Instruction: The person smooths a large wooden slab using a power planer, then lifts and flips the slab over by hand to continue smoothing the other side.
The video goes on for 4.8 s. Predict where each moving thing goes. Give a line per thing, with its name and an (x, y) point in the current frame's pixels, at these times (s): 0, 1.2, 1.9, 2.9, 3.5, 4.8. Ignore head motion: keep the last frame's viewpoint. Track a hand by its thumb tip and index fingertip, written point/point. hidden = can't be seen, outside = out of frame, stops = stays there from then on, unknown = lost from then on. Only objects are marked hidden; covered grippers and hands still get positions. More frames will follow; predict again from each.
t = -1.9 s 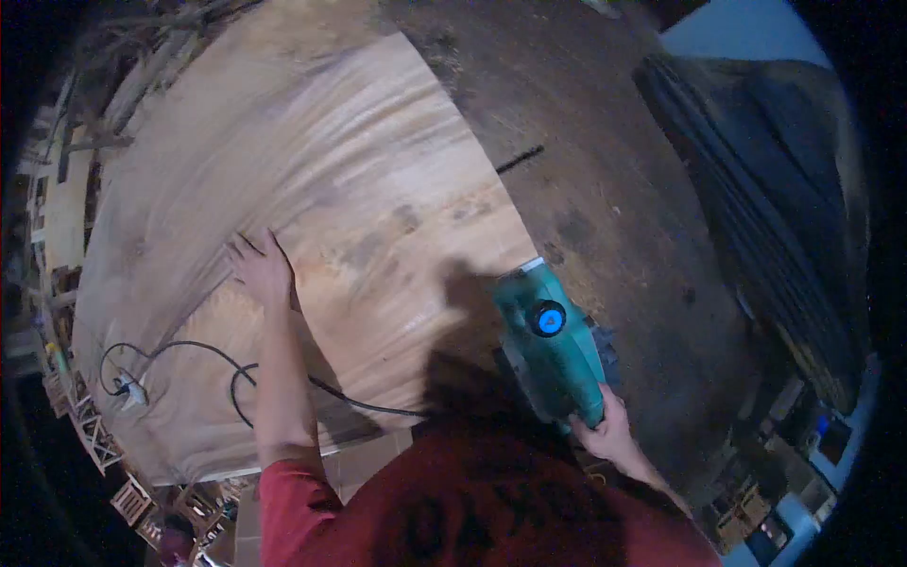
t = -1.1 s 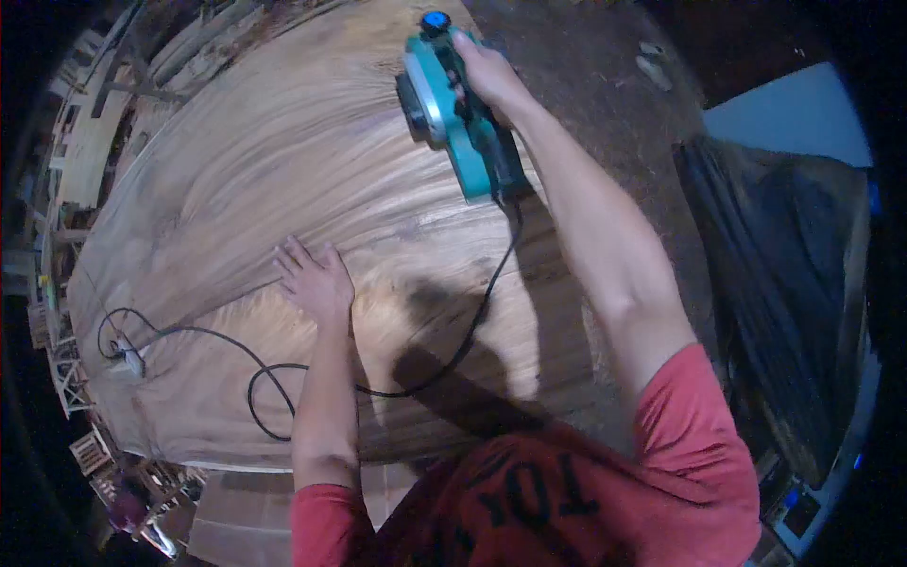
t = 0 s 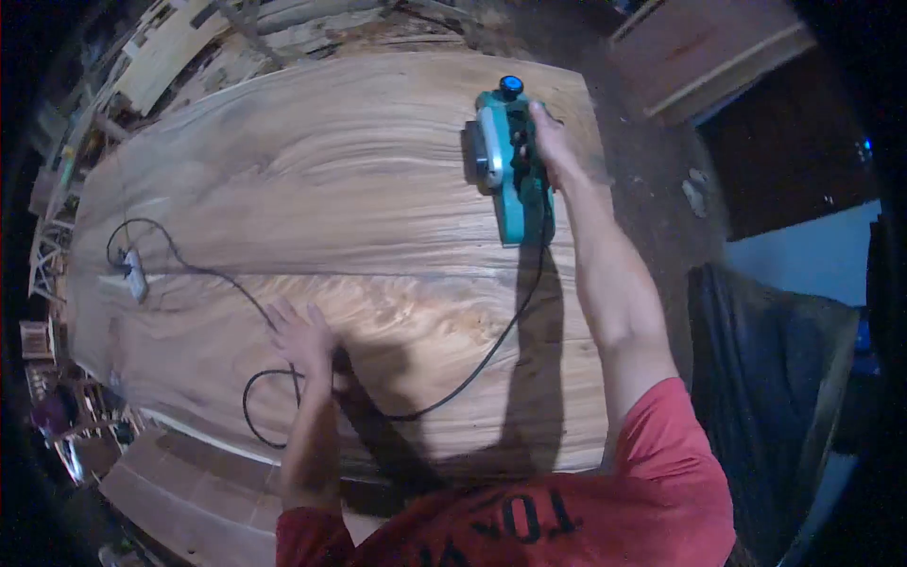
teal electric planer: (510, 159) (445, 222) (475, 456) (390, 202) (542, 509) (568, 412)
left hand: (309, 308)/(276, 299) (305, 314)/(275, 299) (292, 321)/(266, 303) (283, 325)/(259, 309) (366, 382)/(345, 358) (579, 462)/(591, 458)
right hand: (534, 104)/(518, 123) (462, 168)/(465, 178) (498, 501)/(503, 478) (384, 135)/(400, 153) (562, 521)/(565, 508) (581, 390)/(579, 392)

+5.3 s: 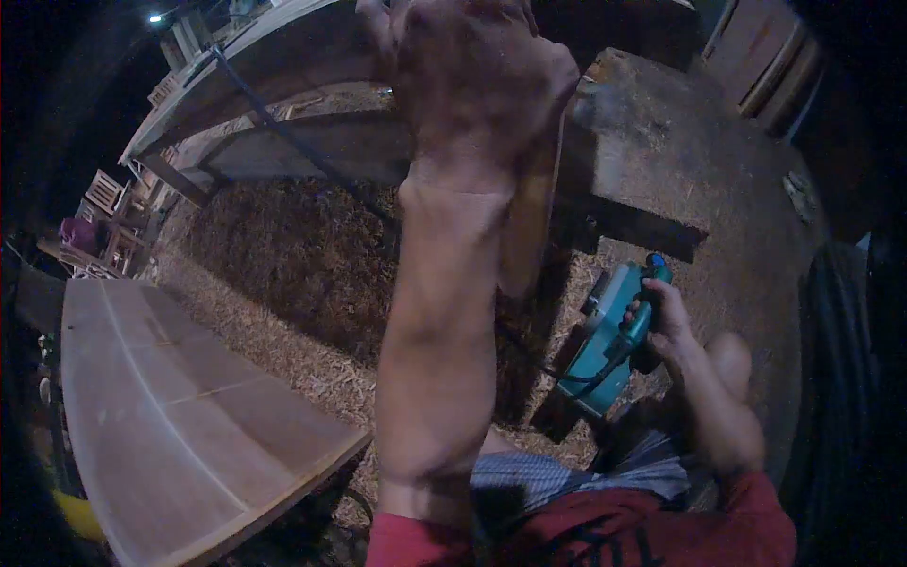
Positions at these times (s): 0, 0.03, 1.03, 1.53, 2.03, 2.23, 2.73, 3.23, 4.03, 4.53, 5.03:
teal electric planer: (609, 337) (609, 337) (610, 350) (610, 343) (615, 336) (615, 337) (629, 327) hidden (824, 96) (730, 21) outside
black power cord: (291, 139) (291, 139) (291, 139) (291, 139) (291, 139) (291, 139) (340, 165) hidden outside outside outside
left hand: (534, 35)/outside (537, 34)/outside (528, 37)/outside (505, 45)/outside (215, 172)/(202, 174) (264, 190)/(246, 197) (322, 180)/(312, 178) unknown
right hand: (646, 278)/(640, 288) (646, 278)/(640, 287) (639, 289)/(634, 302) (634, 278)/(629, 288) (626, 278)/(621, 285) (624, 276)/(620, 283) (650, 267)/(643, 276) unknown

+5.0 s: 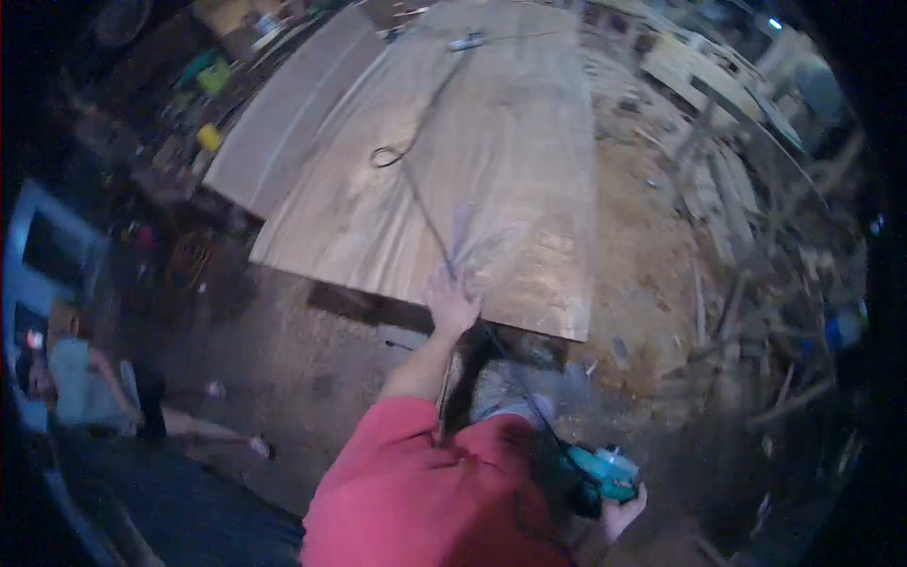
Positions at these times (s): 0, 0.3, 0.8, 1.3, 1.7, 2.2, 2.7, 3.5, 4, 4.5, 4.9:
teal electric planer: (595, 476) (646, 466) (718, 409) (734, 301) (722, 227) (716, 190) (679, 140) (650, 93) (676, 140) (701, 171) (701, 171)
black power cord: (448, 266) (450, 265) (527, 236) (537, 274) (526, 296) (431, 155) (431, 155) (431, 155) (431, 155) (516, 69) (562, 60)
white power strip with yellow cable: (465, 43) (465, 43) (465, 43) (465, 43) (465, 43) (465, 43) (465, 43) (514, 39) (562, 48) (559, 58) (606, 83)
left hand: (479, 294)/(457, 268) (479, 268)/(460, 253) (574, 235)/(559, 218) (628, 261)/(619, 255) (623, 239)/(613, 239) (558, 86)/(552, 90) (547, 40)/(544, 42) (572, 50)/(569, 50) (562, 39)/(557, 40) (556, 47)/(551, 47) (608, 72)/(603, 74)
right hand: (637, 484)/(633, 477) (688, 461)/(679, 459) (755, 387)/(742, 390) (746, 291)/(739, 294) (729, 220)/(727, 221) (708, 181)/(706, 186) (671, 134)/(670, 139) (653, 90)/(652, 94) (677, 141)/(677, 146) (700, 169)/(697, 174) (705, 167)/(703, 174)

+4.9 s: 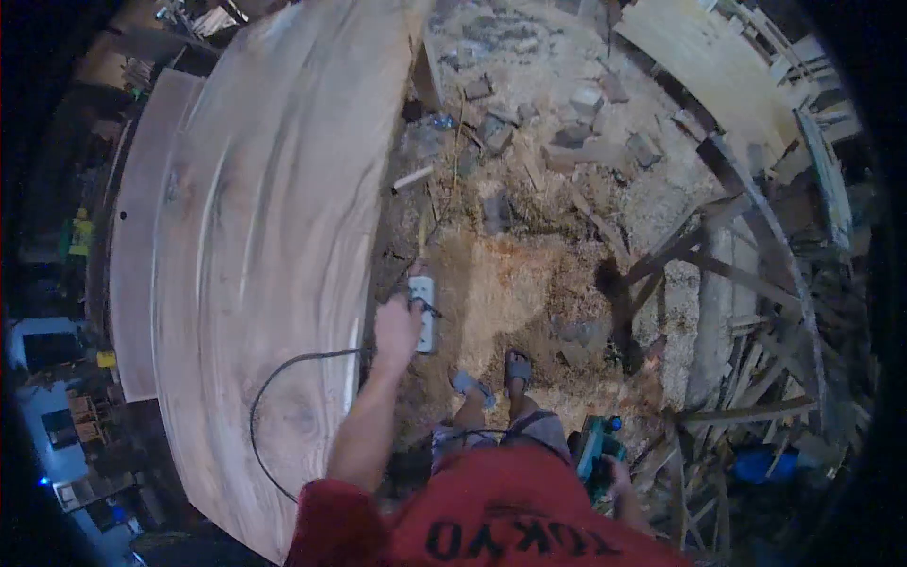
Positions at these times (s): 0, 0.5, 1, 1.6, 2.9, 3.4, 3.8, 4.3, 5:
teal electric planer: (595, 454) (610, 431) (605, 415) (583, 414) outside outside outside outside outside
black power cord: (283, 366) (413, 349) (426, 305) stops
white power strip with yellow cable: (421, 313) (464, 311) (465, 326) (465, 326) hidden hidden hidden hidden hidden
left hand: (417, 304)/(406, 308) (466, 309)/(464, 313) (474, 333)/(470, 331) (345, 492)/(319, 486) outside outside outside outside outside
right hand: (602, 456)/(599, 453) (614, 447)/(625, 443) (615, 428)/(623, 421) (608, 448)/(614, 423) outside outside outside outside outside

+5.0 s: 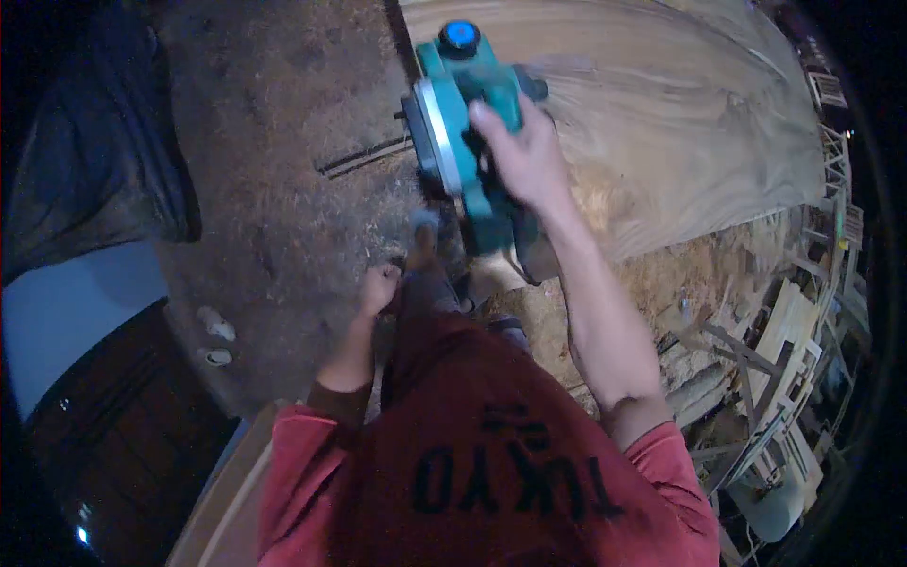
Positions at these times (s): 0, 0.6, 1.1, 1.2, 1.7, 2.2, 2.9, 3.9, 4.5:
teal electric planer: (471, 135) (506, 289) (452, 111) (439, 66) (521, 249) (517, 135) (566, 157) outside (596, 257)
left hand: (397, 272)/(397, 276) (395, 294)/(392, 294) (385, 255)/(391, 258) (384, 246)/(390, 248) (405, 162)/(421, 170) (440, 185)/(450, 195) (409, 81)/(429, 88) (424, 68)/(431, 84) (448, 53)/(410, 48)
right hand: (479, 112)/(486, 105) (530, 368)/(533, 336) (476, 101)/(480, 98) (458, 30)/(460, 46) (543, 313)/(560, 277) (537, 154)/(539, 140) (590, 182)/(592, 168) outside (601, 321)/(609, 305)

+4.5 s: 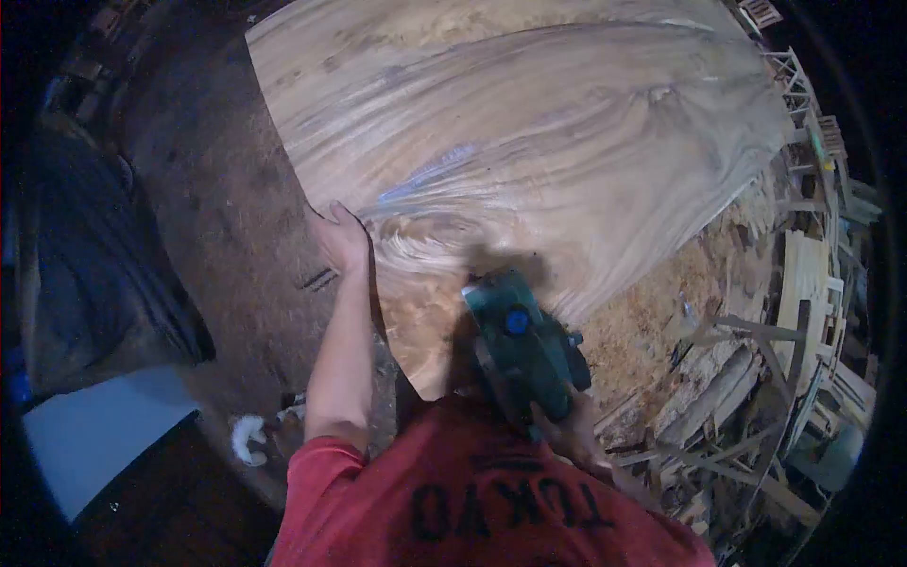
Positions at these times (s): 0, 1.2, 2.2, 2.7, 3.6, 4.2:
teal electric planer: (522, 347) (551, 338) (532, 270) (507, 144) (576, 275) (510, 17)
left hand: (334, 203)/(305, 205) (354, 192)/(319, 187) (375, 184)/(343, 175) (382, 177)/(345, 173) (405, 167)/(362, 159) (443, 140)/(404, 126)
right hand: (534, 408)/(545, 388) (558, 389)/(568, 367) (557, 327)/(570, 293) (520, 158)/(528, 141) (599, 344)/(611, 311) outside

